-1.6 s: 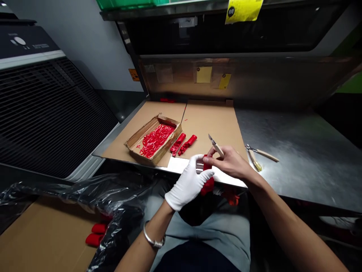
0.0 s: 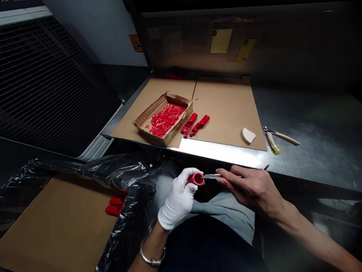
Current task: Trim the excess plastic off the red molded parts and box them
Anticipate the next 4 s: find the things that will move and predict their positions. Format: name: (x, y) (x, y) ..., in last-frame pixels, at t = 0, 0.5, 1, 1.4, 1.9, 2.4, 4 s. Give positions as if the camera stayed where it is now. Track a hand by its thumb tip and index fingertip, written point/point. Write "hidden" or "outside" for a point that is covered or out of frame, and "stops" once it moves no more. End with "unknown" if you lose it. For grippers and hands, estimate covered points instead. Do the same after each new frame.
red molded plastic part: (197, 180) (195, 179) (196, 175) (190, 180) (196, 188) (196, 188) (204, 184)
metal trimming knife: (217, 176) (214, 181) (212, 165) (224, 161) (212, 176) (211, 177) (208, 164)
left hand: (197, 181)/(201, 175) (200, 182)/(197, 173) (197, 180)/(196, 166) (196, 182)/(193, 174) (195, 192)/(206, 180) (194, 190)/(205, 184) (203, 188)/(206, 166)
right hand: (223, 181)/(218, 172) (222, 183)/(217, 182) (203, 175)/(203, 183) (228, 163)/(223, 165) (219, 178)/(217, 174) (218, 178)/(217, 175) (202, 171)/(205, 174)

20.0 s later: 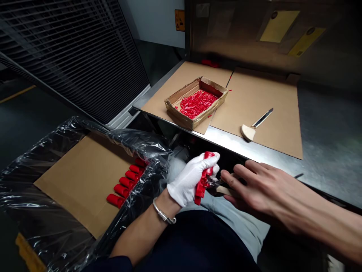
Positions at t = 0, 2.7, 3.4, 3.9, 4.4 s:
red molded plastic part: (204, 178) (192, 155) (178, 139) (204, 122) (245, 94)
cream-handled cutting pliers: (225, 190) (213, 151) (202, 133) (268, 101) (282, 127)
left hand: (223, 158)/(221, 160) (200, 127)/(200, 135) (182, 115)/(184, 115) unknown
right hand: (226, 189)/(225, 175) (213, 150)/(225, 147) (202, 132)/(211, 133) (262, 102)/(268, 103) (277, 129)/(283, 126)

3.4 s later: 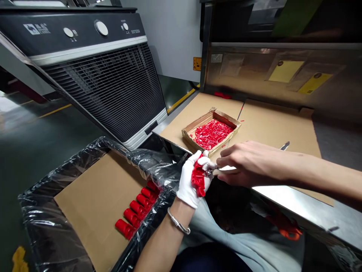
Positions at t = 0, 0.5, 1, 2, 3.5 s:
red molded plastic part: (199, 176) (220, 165) (249, 150) (261, 144) (250, 146)
cream-handled cutting pliers: (223, 172) (285, 139) (303, 164) (303, 171) (303, 171)
right hand: (223, 172)/(231, 173) (280, 140)/(285, 139) (299, 166)/(305, 163) outside outside

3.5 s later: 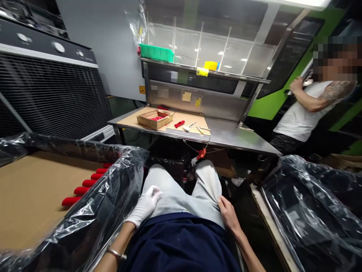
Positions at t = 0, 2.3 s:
left hand: (158, 193)/(158, 193) (188, 136)/(185, 139)
right hand: (217, 198)/(219, 208) (213, 130)/(207, 126)

